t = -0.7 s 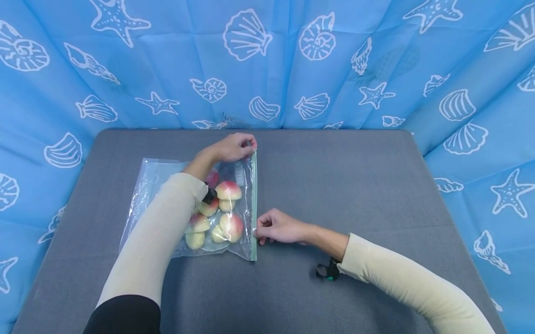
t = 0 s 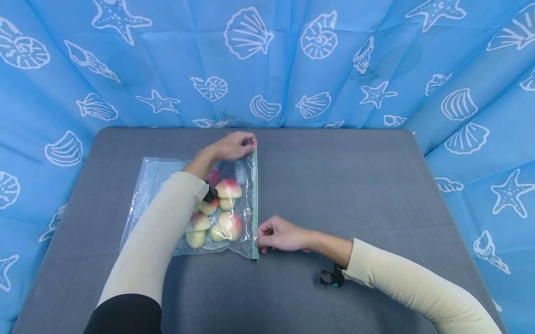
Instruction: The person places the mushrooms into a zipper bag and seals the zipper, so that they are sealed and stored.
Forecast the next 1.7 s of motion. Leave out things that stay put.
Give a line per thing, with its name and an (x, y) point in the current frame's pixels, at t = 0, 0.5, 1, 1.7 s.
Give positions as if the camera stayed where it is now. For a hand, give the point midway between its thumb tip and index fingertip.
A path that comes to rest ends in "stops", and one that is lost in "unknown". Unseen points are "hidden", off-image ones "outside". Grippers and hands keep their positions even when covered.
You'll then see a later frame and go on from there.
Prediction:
right hand: (266, 246) (266, 254) (266, 258) (268, 247)

